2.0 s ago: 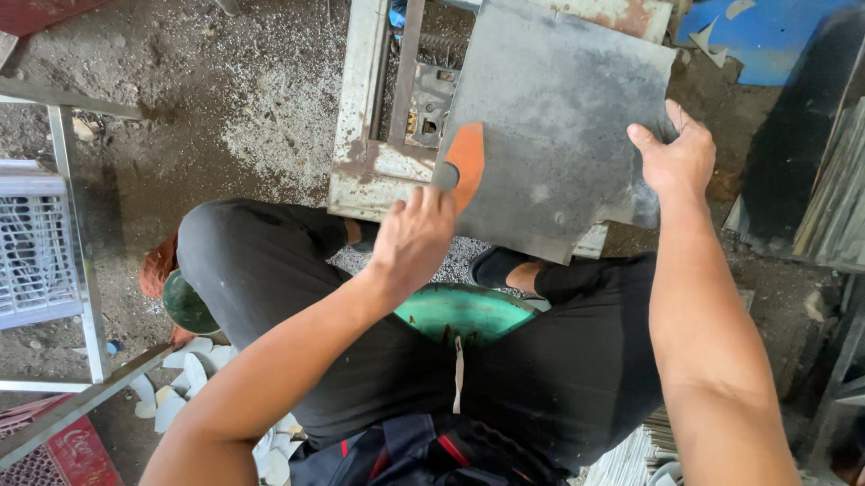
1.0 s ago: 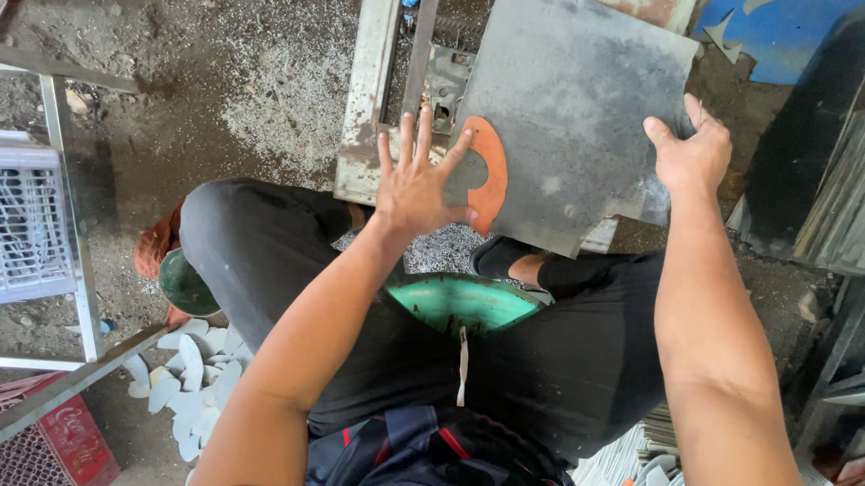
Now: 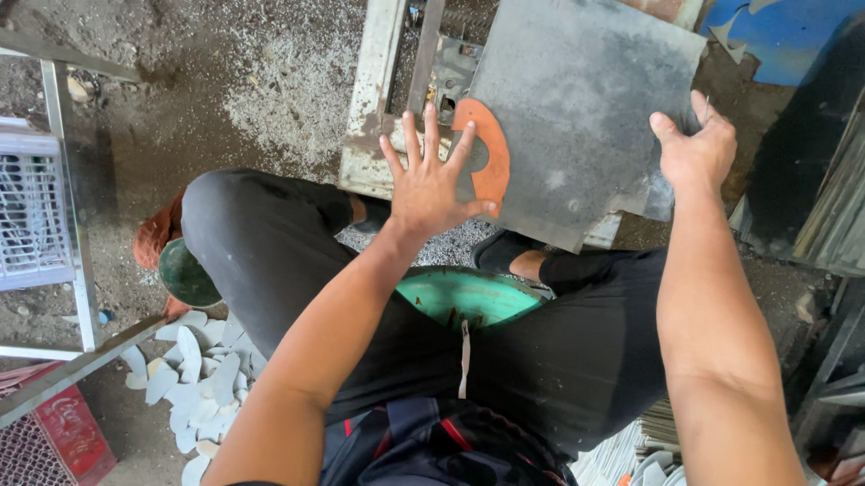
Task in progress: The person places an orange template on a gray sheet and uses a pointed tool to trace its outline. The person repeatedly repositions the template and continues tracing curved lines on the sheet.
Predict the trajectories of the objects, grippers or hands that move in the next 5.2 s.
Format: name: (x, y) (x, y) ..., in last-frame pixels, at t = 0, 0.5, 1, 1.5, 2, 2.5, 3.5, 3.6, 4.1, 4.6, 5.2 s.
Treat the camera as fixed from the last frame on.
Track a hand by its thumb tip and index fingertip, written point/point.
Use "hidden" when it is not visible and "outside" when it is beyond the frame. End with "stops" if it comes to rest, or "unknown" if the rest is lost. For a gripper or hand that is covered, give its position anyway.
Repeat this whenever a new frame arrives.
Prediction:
orange curved template: (496, 153) (481, 147) (470, 142) (440, 109) (434, 79) (446, 79) (466, 90) (460, 90) (448, 117) (454, 108) (445, 75)
gray sheet: (584, 113) (543, 111) (550, 117) (553, 108) (542, 108) (541, 135) (552, 133) stops
pointed scribing tool with brown handle: hidden hidden (704, 146) (680, 164) (693, 141) (692, 178) (741, 281) (782, 265) (579, 154) (526, 170) (477, 114)
left hand: (495, 218)/(474, 122) (489, 215)/(452, 126) (457, 200)/(454, 132) (436, 153)/(416, 140) (440, 130)/(425, 122) (438, 119)/(418, 110) (430, 52)/(448, 31) (416, 58)/(426, 19) (441, 188)/(437, 142) (440, 173)/(442, 87) (439, 143)/(427, 58)
right hand: (654, 119)/(698, 96) (633, 108)/(676, 80) (670, 135)/(681, 141) (643, 152)/(656, 175) (649, 140)/(691, 134) (638, 179)/(667, 183) (739, 313)/(768, 241) (732, 299)/(767, 233) (543, 150)/(600, 88) (495, 159)/(513, 120) (437, 161)/(450, 92)

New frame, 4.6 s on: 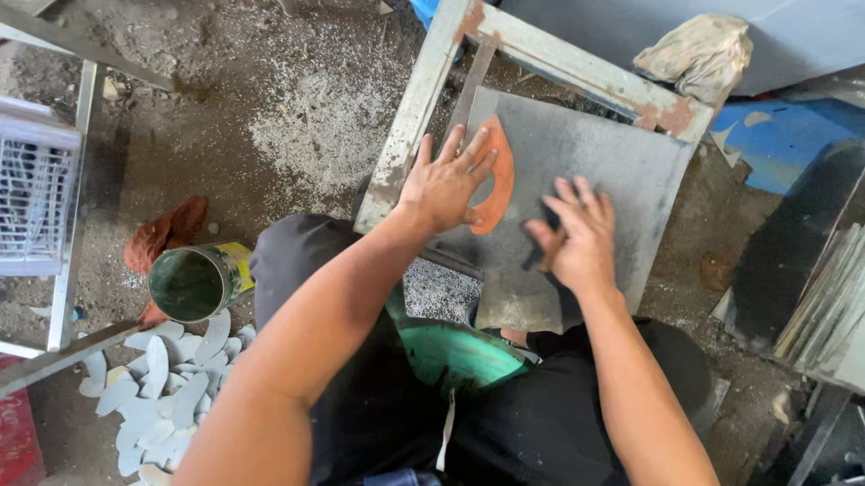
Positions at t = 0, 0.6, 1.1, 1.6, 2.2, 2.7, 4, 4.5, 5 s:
orange curved template: (501, 173) (500, 143) (501, 138) (502, 140) (501, 141) (500, 140) (496, 139) (496, 136) (495, 143)
pointed scribing tool with brown handle: (557, 243) (523, 184) (523, 179) (522, 181) (521, 182) (519, 182) (515, 185) (512, 187) (562, 99)
left hand: (475, 228)/(494, 152) (480, 201)/(487, 124) (474, 190)/(484, 122) (472, 190)/(482, 121) (459, 147)/(483, 125) (457, 148)/(482, 125) (466, 183)/(477, 119) (474, 194)/(472, 131) (476, 159)/(473, 138)
right hand: (529, 227)/(552, 195) (476, 219)/(500, 158) (475, 212)/(502, 153) (475, 211)/(501, 153) (468, 212)/(500, 155) (466, 212)/(500, 155) (467, 212)/(495, 163) (473, 213)/(495, 168) (542, 86)/(535, 88)

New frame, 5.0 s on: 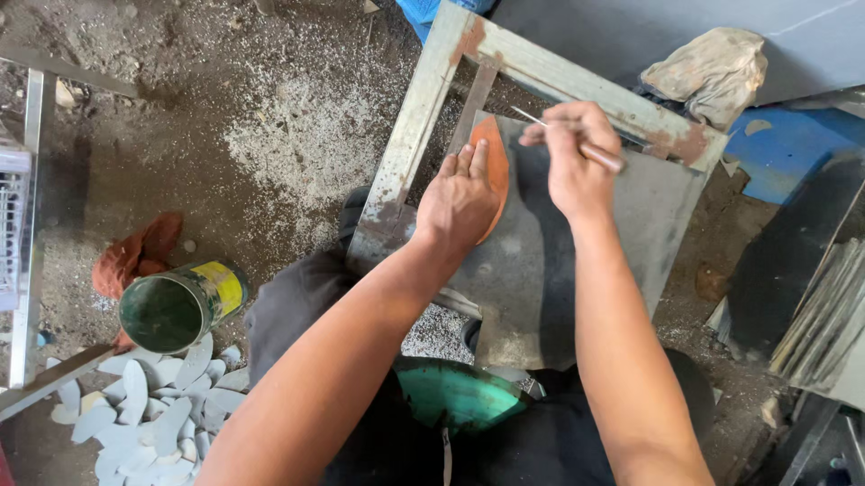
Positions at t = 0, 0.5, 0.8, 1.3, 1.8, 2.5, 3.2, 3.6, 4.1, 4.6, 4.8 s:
orange curved template: (497, 175) (499, 177) (499, 180) (499, 168) (500, 160) (499, 160) (497, 143) (488, 148) (500, 159) stops
pointed scribing tool with brown handle: (574, 142) (557, 141) (550, 144) (497, 294) (519, 283) (516, 275) (468, 285) (654, 274) (521, 215) stops
left hand: (478, 192)/(475, 168) (484, 196)/(479, 184) (483, 192)/(481, 174) (485, 188)/(487, 173) (484, 189)/(486, 179) (488, 173)/(484, 179) (487, 183)/(490, 174) (485, 181)/(486, 174) (500, 184)/(490, 176) (493, 183)/(486, 178) (494, 180)/(489, 177)
right hand: (554, 126)/(546, 127) (544, 116)/(540, 135) (526, 121)/(529, 141) (477, 266)/(480, 280) (498, 259)/(490, 270) (501, 262)/(500, 262) (450, 261)/(456, 256) (644, 260)/(640, 254) (483, 239)/(507, 222) (478, 239)/(505, 222) (493, 235)/(512, 227)

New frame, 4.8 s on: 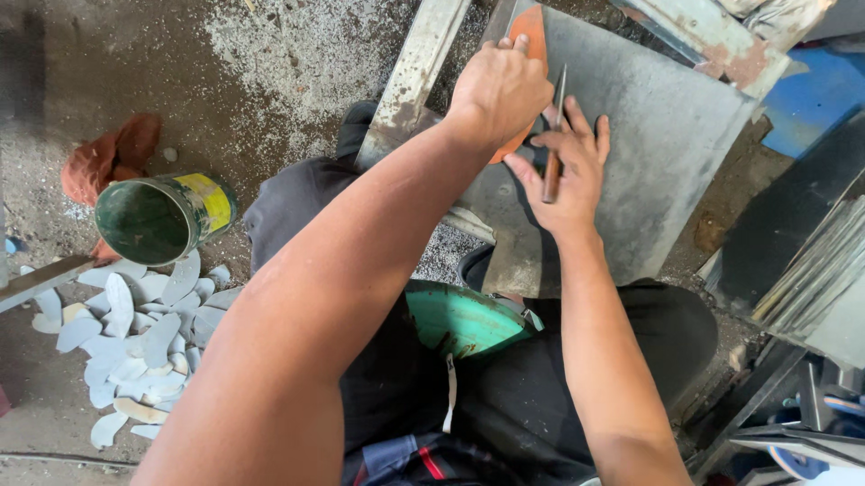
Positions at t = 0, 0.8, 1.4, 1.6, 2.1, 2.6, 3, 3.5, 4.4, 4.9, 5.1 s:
orange curved template: (535, 72) (528, 63) (518, 67) (518, 113) (505, 75) (508, 98) (507, 95) (506, 99) (514, 79) (535, 178) (517, 166)
pointed scribing tool with brown handle: (556, 139) (492, 210) (681, 193) (585, 123) (470, 117) (494, 62) (478, 86) (498, 21) (699, 161) (670, 191) (622, 208)
left hand: (522, 96)/(516, 93) (519, 84)/(516, 88) (516, 105)/(529, 76) (520, 150)/(535, 82) (551, 161)/(564, 93) (485, 133)/(532, 93) (496, 132)/(535, 79) (470, 130)/(502, 72) (488, 166)/(491, 116) (462, 157)/(470, 134) (468, 141)/(492, 93)
right hand: (520, 157)/(542, 148) (479, 185)/(479, 172) (662, 170)/(680, 167) (538, 109)/(560, 113) (462, 110)/(471, 104) (470, 76)/(482, 65) (460, 96)/(475, 82) (474, 27)/(499, 35) (666, 122)/(669, 121) (655, 164)/(653, 153) (580, 192)/(602, 165)

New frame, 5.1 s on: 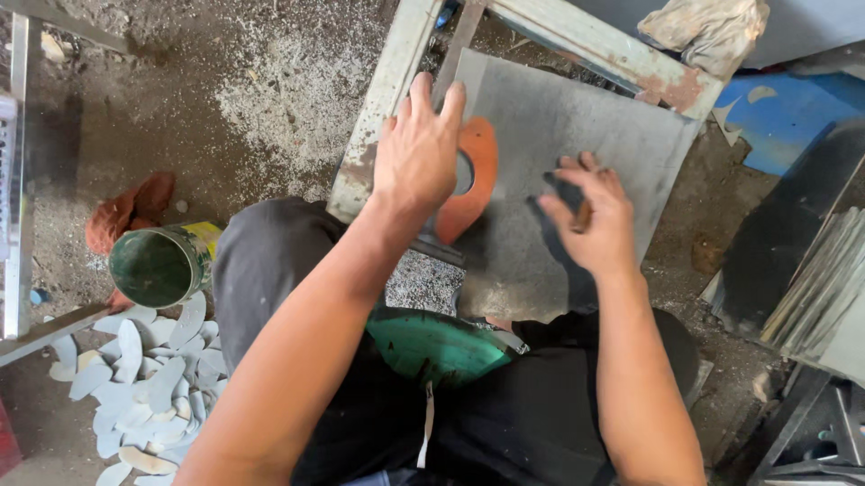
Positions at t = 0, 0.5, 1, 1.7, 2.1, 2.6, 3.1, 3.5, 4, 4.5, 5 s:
orange curved template: (481, 178) (529, 124) (533, 124) (531, 122) (528, 122) (525, 120) (526, 108) (523, 114) (521, 109) stops
pointed scribing tool with brown handle: (584, 211) (555, 173) (560, 168) (560, 167) (558, 168) (552, 171) (548, 164) (636, 44) outside (584, 128) (522, 254)
left hand: (435, 158)/(452, 115) (517, 188)/(510, 97) (502, 170)/(514, 93) (500, 172)/(511, 91) (479, 150)/(506, 90) (467, 131)/(505, 88) (504, 155)/(506, 100) (511, 150)/(505, 121) (513, 146)/(505, 125) (510, 147)/(508, 129) (509, 137)/(510, 123)
right hand: (543, 199)/(561, 173) (491, 218)/(524, 167) (498, 208)/(530, 169) (500, 206)/(528, 168) (497, 207)/(527, 169) (490, 205)/(522, 167) (501, 202)/(523, 165) (603, 18)/(586, 37) outside/(551, 22) (556, 93)/(568, 126) (505, 230)/(499, 226)

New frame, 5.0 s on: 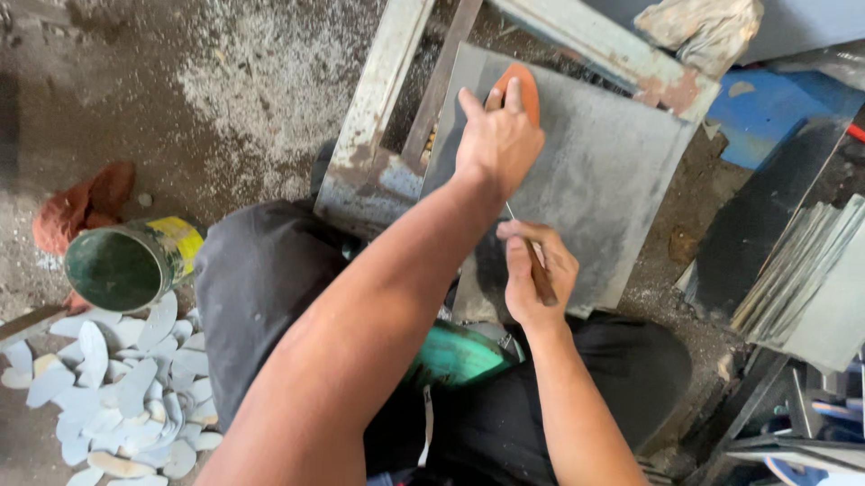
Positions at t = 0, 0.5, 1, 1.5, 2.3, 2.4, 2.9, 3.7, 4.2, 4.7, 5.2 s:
orange curved template: (524, 108) (526, 99) (504, 136) (513, 126) (503, 131) (504, 129) (515, 139) (518, 134) (527, 124) (540, 223) (565, 176)
pointed scribing tool with brown handle: (532, 261) (502, 266) (678, 186) (486, 143) (503, 144) (493, 150) (527, 92) (550, 17) (682, 175) (651, 229) (594, 211)
left hand: (516, 139)/(517, 123) (526, 144)/(527, 135) (490, 169)/(512, 116) (502, 173)/(536, 132) (495, 175)/(533, 140) (495, 174)/(534, 136) (493, 167)/(524, 135) (483, 176)/(521, 110) (513, 199)/(513, 150) (506, 200)/(523, 177) (528, 235)/(550, 145)
right hand: (516, 237)/(509, 231) (489, 242)/(488, 232) (628, 163)/(626, 168) (462, 157)/(481, 152) (495, 140)/(503, 135) (483, 144)/(497, 143) (505, 107)/(517, 99) (522, 27)/(537, 49) (659, 145)/(654, 146) (630, 206)/(635, 192) (526, 255)/(559, 204)

